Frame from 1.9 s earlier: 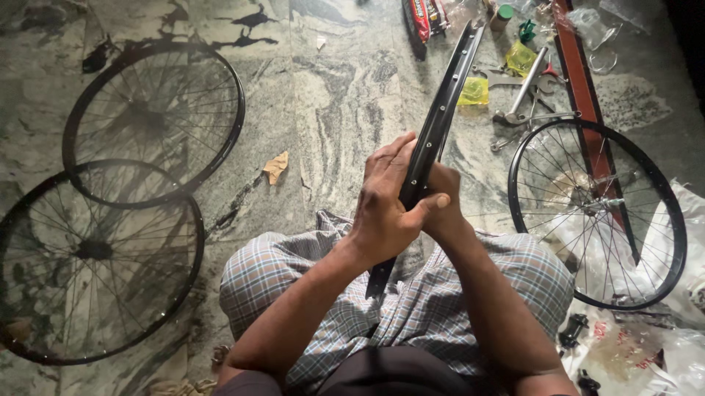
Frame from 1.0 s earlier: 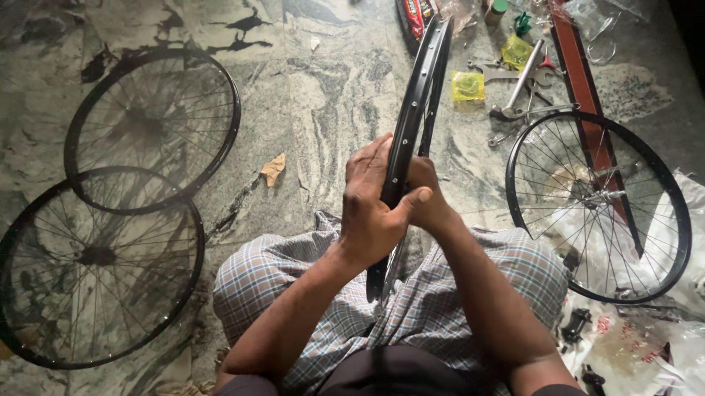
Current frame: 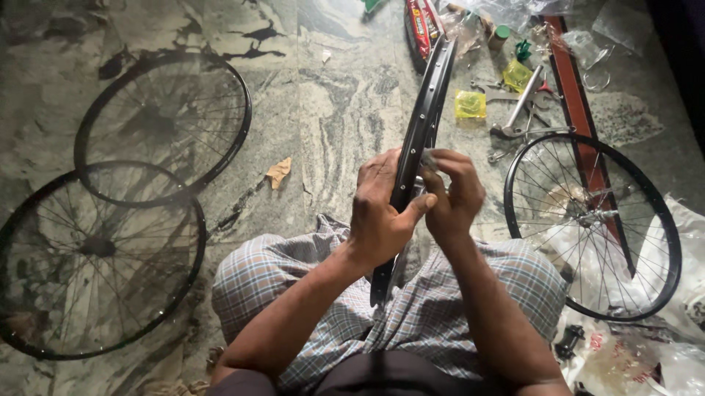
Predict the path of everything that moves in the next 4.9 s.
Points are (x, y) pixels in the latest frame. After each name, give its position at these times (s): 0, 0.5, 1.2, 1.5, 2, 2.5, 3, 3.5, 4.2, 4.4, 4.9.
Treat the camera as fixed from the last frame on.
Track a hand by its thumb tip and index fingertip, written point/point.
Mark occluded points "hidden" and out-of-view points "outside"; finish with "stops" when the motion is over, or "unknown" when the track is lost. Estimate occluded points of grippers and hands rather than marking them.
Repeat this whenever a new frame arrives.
black spoked bicycle wheel: (411, 165) (402, 174) (405, 174) (413, 174) (397, 176) (405, 167) (407, 167) (403, 168) stops
small metal spoke wrench: (427, 160) hidden hidden hidden hidden hidden hidden hidden (412, 177) hidden hidden
left hand: (432, 199)/(412, 152) (421, 197)/(402, 144) (425, 195)/(401, 146) (437, 199)/(407, 147) (417, 191)/(404, 169) (417, 193)/(405, 163) (416, 194)/(407, 160) (424, 189)/(407, 164) (425, 190)/(405, 172) (427, 194)/(409, 165) (422, 187)/(402, 160)
right hand: (425, 169)/(433, 164) (414, 197)/(398, 177) (412, 208)/(406, 196) (409, 183)/(417, 176) (398, 223)/(397, 211) (391, 223)/(391, 210) (391, 202)/(385, 199) (394, 220)/(397, 202) (413, 190)/(415, 185) (409, 188)/(402, 178) (406, 190)/(406, 174)

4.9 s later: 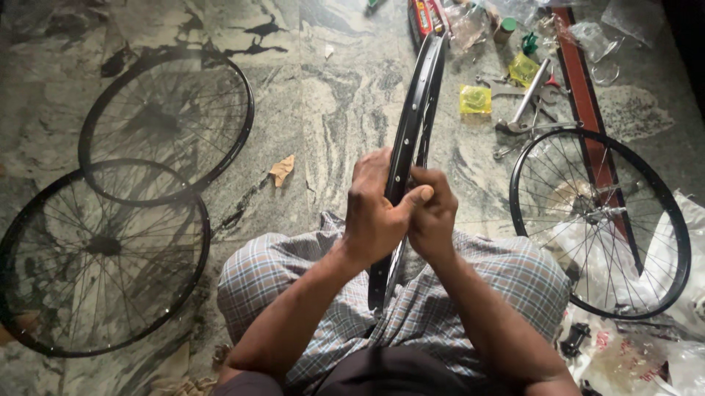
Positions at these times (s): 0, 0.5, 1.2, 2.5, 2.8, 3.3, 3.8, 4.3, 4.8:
black spoked bicycle wheel: (403, 167) (418, 169) (413, 180) (411, 179) (412, 177) (407, 178) (432, 161) (434, 167) (423, 165)
left hand: (427, 189)/(407, 161) (443, 205)/(419, 162) (435, 204)/(409, 147) (435, 200)/(418, 155) (436, 199)/(416, 153) (424, 200)/(412, 172) (432, 209)/(424, 159) (447, 216)/(422, 153) (444, 211)/(413, 149)
right hand: (410, 191)/(410, 175) (411, 182)/(424, 192) (422, 185)/(422, 171) (420, 180)/(424, 179) (412, 197)/(411, 187) (404, 206)/(398, 184) (427, 180)/(430, 170) (433, 205)/(414, 178) (408, 191)/(419, 174)

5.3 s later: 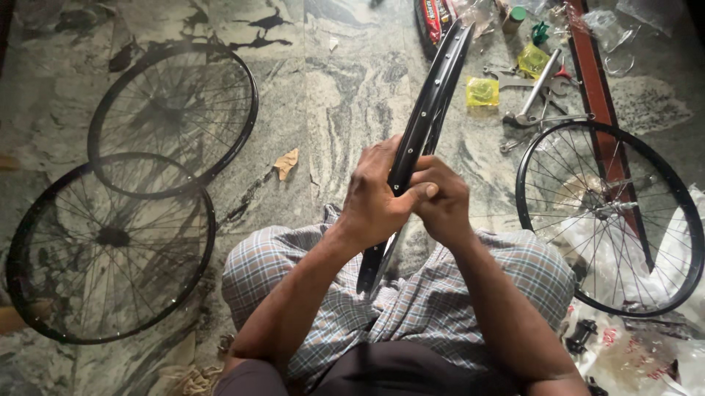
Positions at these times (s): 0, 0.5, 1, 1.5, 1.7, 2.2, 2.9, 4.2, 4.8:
black spoked bicycle wheel: (412, 156) (405, 162) (413, 163) (405, 167) (407, 165) (407, 167) (411, 172) (409, 180) (406, 177)
left hand: (429, 189)/(413, 145) (426, 192)/(411, 144) (442, 199)/(415, 139) (432, 196)/(415, 148) (433, 195)/(411, 143) (438, 195)/(409, 145) (435, 205)/(402, 137) (437, 202)/(409, 136) (421, 187)/(413, 171)
right hand: (405, 191)/(413, 187) (416, 186)/(402, 172) (403, 186)/(410, 168) (417, 187)/(413, 178) (430, 184)/(408, 166) (392, 181)/(409, 183) (408, 182)/(406, 169) (410, 187)/(412, 161) (416, 185)/(415, 186)

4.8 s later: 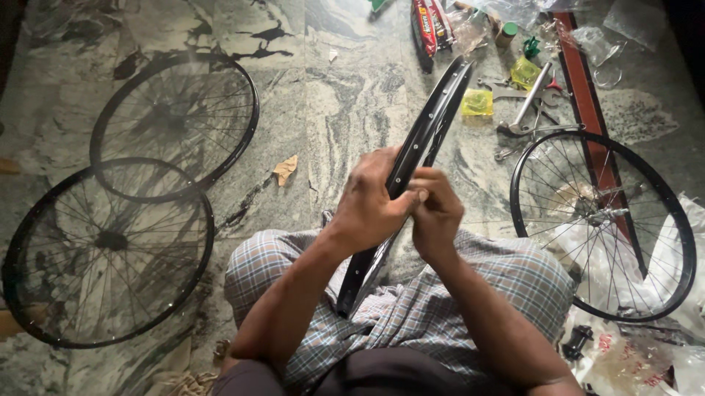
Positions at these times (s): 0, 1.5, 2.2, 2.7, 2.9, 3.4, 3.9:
black spoked bicycle wheel: (402, 180) (403, 163) (404, 165) (398, 170) (399, 170) (397, 172) (405, 174)
left hand: (416, 190)/(408, 175) (426, 197)/(400, 145) (423, 195)/(399, 148) (417, 187)/(392, 147) (416, 191)/(391, 147) (420, 198)/(402, 160) (436, 205)/(404, 148)
right hand: (412, 188)/(411, 189) (394, 190)/(403, 195) (392, 202)/(383, 203) (412, 186)/(410, 182) (411, 186)/(414, 178) (411, 181)/(397, 164) (404, 175)/(413, 171)

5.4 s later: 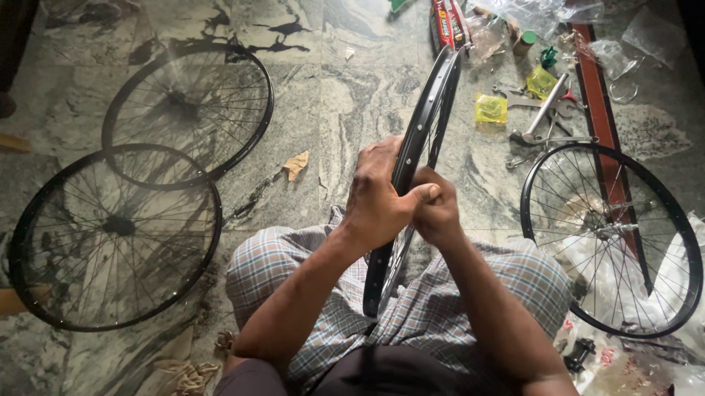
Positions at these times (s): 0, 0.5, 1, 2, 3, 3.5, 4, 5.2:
black spoked bicycle wheel: (409, 176) (408, 175) (418, 178) (422, 172) (428, 172) (424, 174) (420, 178) (426, 181)
small metal spoke wrench: hidden hidden hidden hidden hidden (436, 181) hidden (448, 166)
left hand: (431, 189)/(408, 146) (432, 192)/(414, 150) (450, 205)/(423, 144) (440, 200)/(426, 163) (452, 206)/(429, 156) (445, 204)/(418, 148) (444, 204)/(417, 145) (446, 210)/(418, 147)
right hand: (406, 198)/(408, 194) (423, 181)/(420, 160) (426, 194)/(418, 159) (423, 186)/(428, 181) (425, 178)/(440, 186) (440, 188)/(442, 183) (433, 170)/(417, 160) (448, 173)/(440, 158)

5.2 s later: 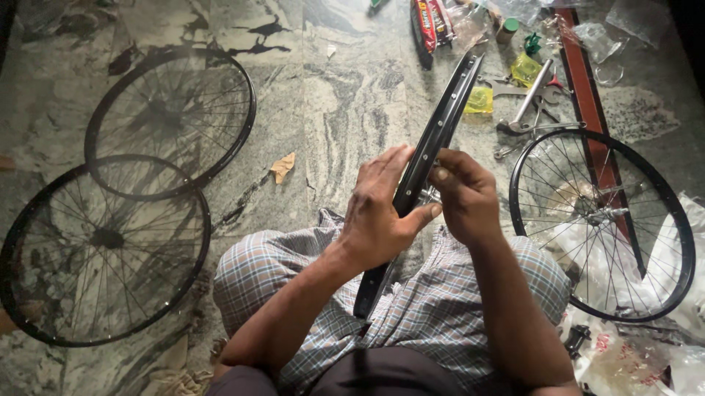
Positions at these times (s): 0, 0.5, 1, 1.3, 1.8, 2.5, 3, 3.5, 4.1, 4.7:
black spoked bicycle wheel: (414, 180) (423, 180) (434, 181) (432, 183) (430, 178) (421, 182) (418, 184) (422, 190) stops
small metal spoke wrench: (436, 164) hidden hidden hidden hidden hidden (430, 179) hidden hidden hidden
left hand: (436, 209)/(405, 146) (435, 215)/(414, 153) (458, 218)/(435, 157) (457, 219)/(438, 159) (455, 214)/(432, 157) (445, 209)/(430, 165) (438, 206)/(416, 151) (449, 213)/(424, 151) stops
right hand: (437, 170)/(429, 155) (432, 187)/(425, 170) (429, 195)/(436, 184) (433, 202)/(443, 183) (438, 210)/(428, 178) (410, 192)/(418, 188) (426, 187)/(426, 171) (431, 206)/(421, 173) (431, 207)/(426, 203) (435, 215)/(433, 202)

